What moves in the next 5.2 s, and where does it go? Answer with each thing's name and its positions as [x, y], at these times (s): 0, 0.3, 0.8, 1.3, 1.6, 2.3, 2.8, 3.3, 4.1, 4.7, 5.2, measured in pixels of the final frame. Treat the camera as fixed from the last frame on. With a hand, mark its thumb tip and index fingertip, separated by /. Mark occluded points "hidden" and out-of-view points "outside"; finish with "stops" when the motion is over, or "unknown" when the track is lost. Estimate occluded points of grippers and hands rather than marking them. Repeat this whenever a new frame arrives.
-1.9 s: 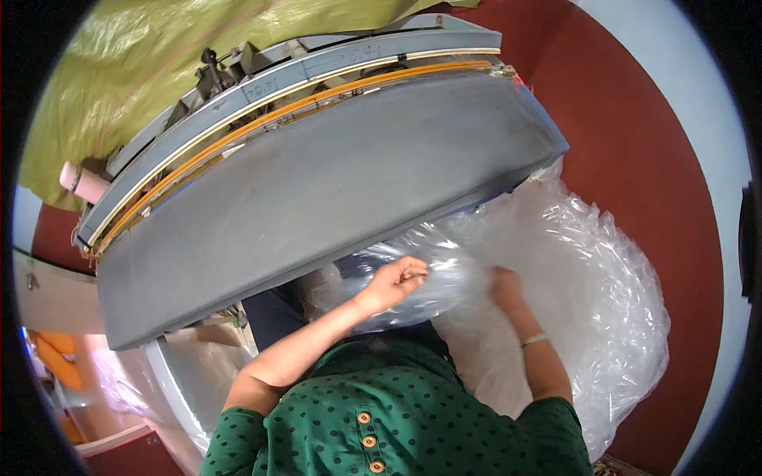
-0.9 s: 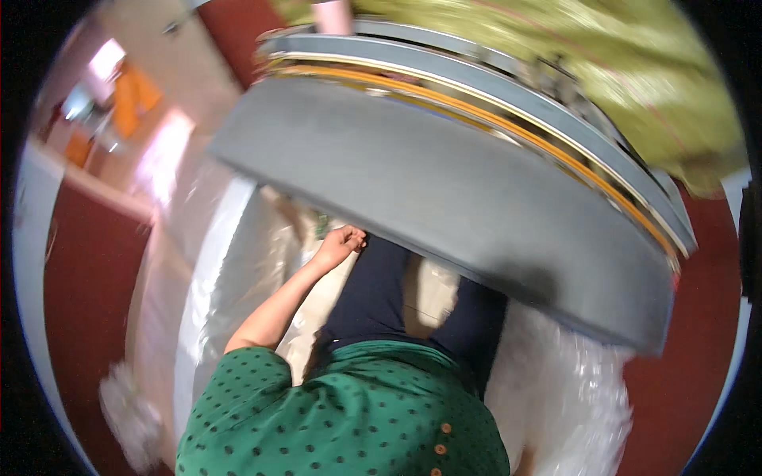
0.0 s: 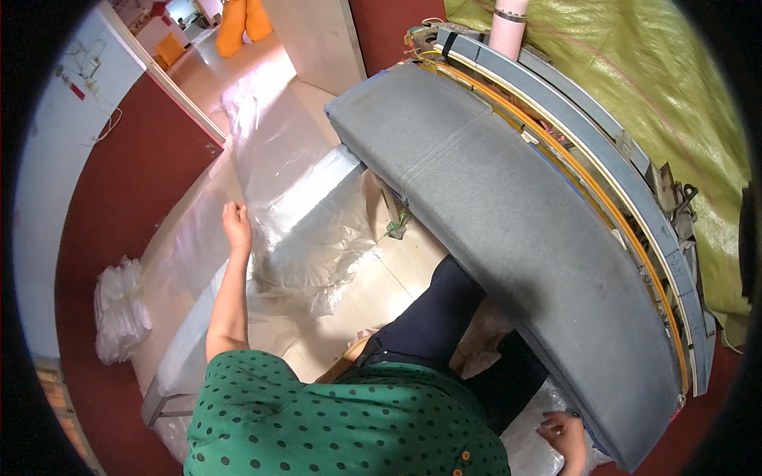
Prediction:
clear plastic sheet: [286, 220] [299, 225] [455, 317] [465, 326] [512, 253] [533, 307] [532, 301] [492, 257] [488, 252] [487, 249] [494, 249]
clear plastic sheet: hidden hidden hidden hidden hidden hidden hidden [275, 277] [266, 294] [252, 302] [218, 288]
left hand: [247, 207]/[246, 207] [401, 242]/[412, 232] [608, 323]/[610, 310] [334, 125]/[347, 121] [418, 35]/[414, 24] [413, 113]/[408, 100] [393, 82]/[386, 67] [285, 245]/[270, 228] [178, 321]/[179, 324] [130, 320]/[131, 320] [208, 199]/[217, 194]
right hand: [541, 432]/[547, 419] [516, 388]/[526, 347] [562, 434]/[569, 422] outside [636, 448]/[637, 444] [650, 399]/[660, 390] [647, 414]/[659, 415] [664, 378]/[673, 373] [662, 357]/[677, 345] [662, 356]/[676, 347] [643, 309]/[648, 291]

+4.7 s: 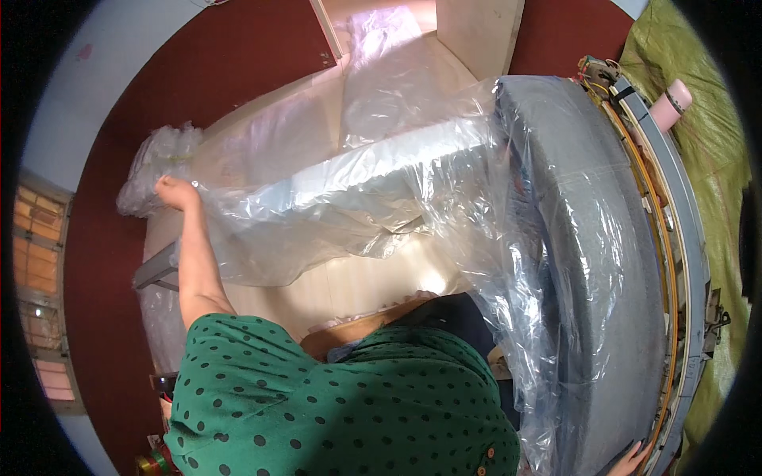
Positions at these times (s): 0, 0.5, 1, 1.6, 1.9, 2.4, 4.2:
clear plastic sheet: [554, 274] [566, 276] [581, 297] [581, 297] [581, 297] [575, 384] [551, 338]
clear plastic sheet: [316, 214] [356, 180] [502, 264] [596, 300] [577, 404] [576, 407] [542, 349]
left hand: [177, 178]/[178, 179] [394, 87]/[400, 89] [702, 209]/[696, 203] [710, 234]/[710, 220] [677, 279]/[673, 270] [621, 290]/[614, 285] [537, 213]/[541, 215]
right hand: [641, 440]/[652, 439] [654, 388]/[664, 376] [566, 367]/[571, 363] [582, 444]/[590, 432] outside outside outside

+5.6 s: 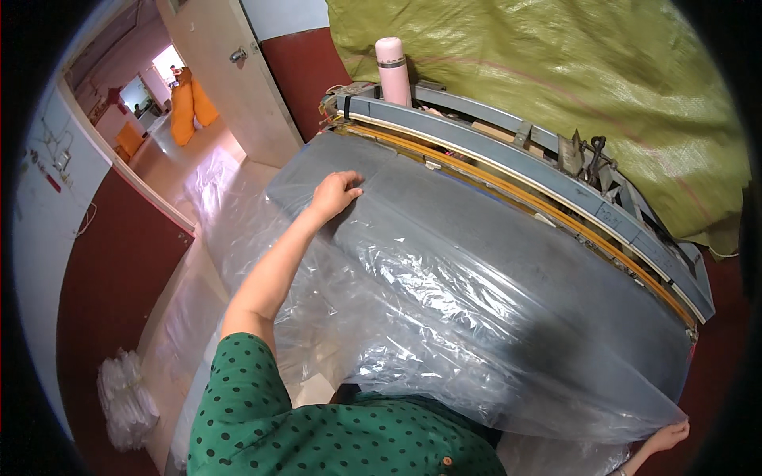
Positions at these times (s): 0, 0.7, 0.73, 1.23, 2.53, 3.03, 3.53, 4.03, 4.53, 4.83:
clear plastic sheet: [417, 315] [523, 307] [524, 306] [529, 298] [402, 288] [479, 291] [542, 337] [583, 377] [488, 349] [487, 320]
left hand: [363, 191]/[360, 182] [361, 136]/[360, 143] [360, 133]/[359, 141] [355, 130]/[355, 134] [318, 247]/[319, 247] [285, 113]/[280, 111] [364, 146]/[354, 149] [634, 356]/[642, 346] [247, 252]/[247, 249] [340, 185]/[336, 180]
right hand: [686, 422]/[687, 422] [689, 333]/[688, 336] [689, 328]/[689, 332] [693, 333]/[692, 334] [594, 262]/[595, 268] [679, 389]/[678, 397] [684, 359]/[682, 365] [682, 356]/[680, 358] [676, 354]/[675, 354] [681, 360]/[679, 363]

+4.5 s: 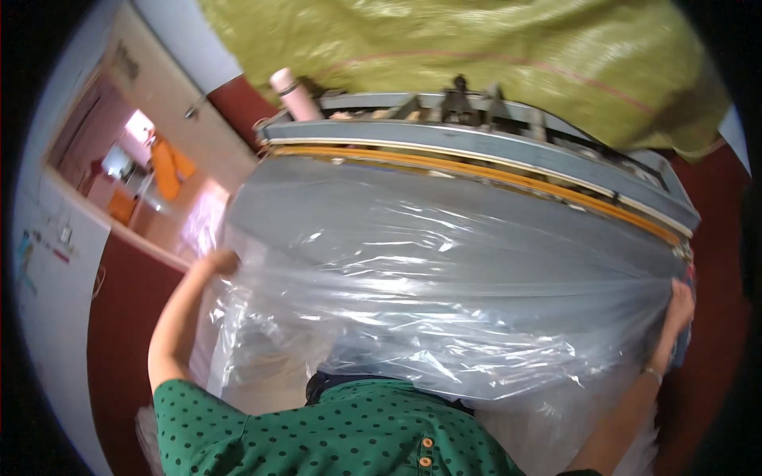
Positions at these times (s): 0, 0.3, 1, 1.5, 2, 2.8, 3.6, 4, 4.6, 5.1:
clear plastic sheet: [417, 309] [380, 280] [394, 284] [412, 279] [450, 276] [428, 274] [336, 280] [383, 310] [433, 293] [457, 321]
left hand: [232, 269]/[232, 268] [266, 203]/[262, 200] [341, 195]/[331, 198] [321, 168]/[320, 170] [317, 157]/[318, 164] [312, 161]/[313, 162] [275, 223]/[277, 219] [255, 261]/[257, 257] [287, 193]/[279, 183] [449, 228]/[458, 213]
right hand: [676, 283]/[677, 284] [685, 289]/[686, 293] [699, 304]/[699, 304] [714, 309]/[711, 305] [671, 239]/[671, 247] [673, 240]/[677, 242] [346, 210]/[354, 205] [695, 307]/[695, 306] [689, 328]/[689, 334] [687, 325]/[689, 332]

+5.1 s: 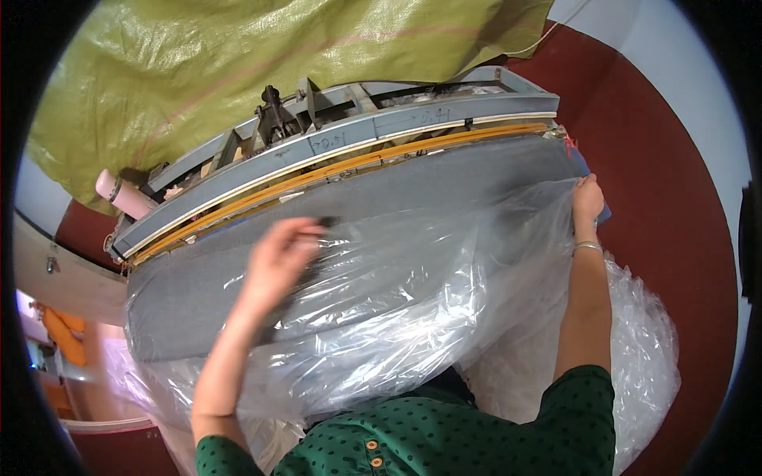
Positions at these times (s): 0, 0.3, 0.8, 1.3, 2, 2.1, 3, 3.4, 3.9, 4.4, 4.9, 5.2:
clear plastic sheet: [375, 315] [392, 314] [364, 308] [357, 324] [358, 321] [361, 318] [347, 291] [346, 300] [294, 356] [281, 375] [285, 341] [258, 324]
left hand: [314, 246]/[312, 225] [469, 245]/[459, 231] [297, 252]/[351, 227] [359, 260]/[350, 251] [354, 232]/[342, 226] [352, 224]/[342, 222] [196, 229]/[195, 229] [212, 231]/[220, 235] [236, 254]/[242, 259] [227, 270]/[209, 285] [150, 363]/[148, 356] [97, 298]/[87, 296]
right hand: [583, 179]/[588, 182] [575, 176]/[581, 180] [575, 174]/[580, 177] [574, 173]/[580, 175] [601, 178]/[600, 181] [607, 177]/[606, 179] [469, 135]/[475, 136] [478, 140]/[482, 137] [331, 200]/[320, 167] [230, 264]/[226, 260] [489, 142]/[486, 141] [592, 172]/[594, 174]

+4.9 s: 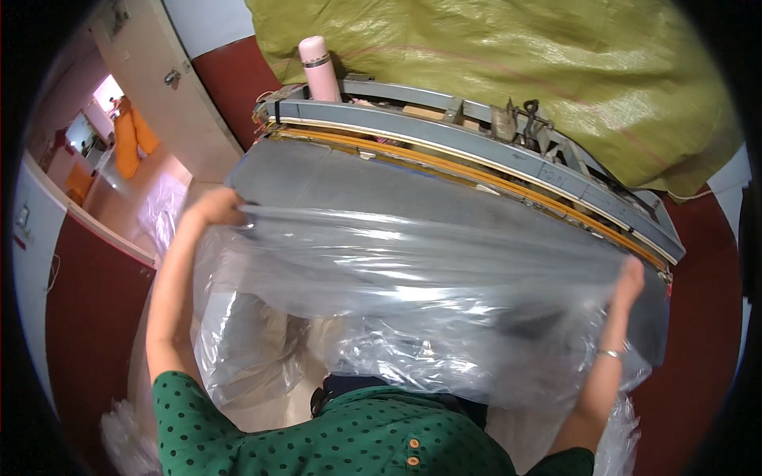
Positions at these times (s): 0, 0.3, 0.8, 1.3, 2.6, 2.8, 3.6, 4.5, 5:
clear plastic sheet: [411, 297] [403, 268] [458, 291] [516, 335] [431, 295] [428, 295] [444, 299] [482, 281] [448, 271]
left hand: [241, 220]/[243, 213] [238, 128]/[226, 118] [259, 152]/[253, 149] [611, 361]/[612, 357] [336, 228]/[339, 194] [330, 208]/[328, 188] [383, 182]/[377, 179] [319, 134]/[320, 137] [323, 149]/[320, 146]
right hand: [631, 259]/[628, 256] [671, 331]/[670, 334] [668, 327]/[667, 330] [665, 324]/[662, 330] [662, 322]/[661, 326] [664, 324]/[664, 327] [692, 350]/[691, 346] [658, 266]/[657, 268] [579, 198]/[585, 191]

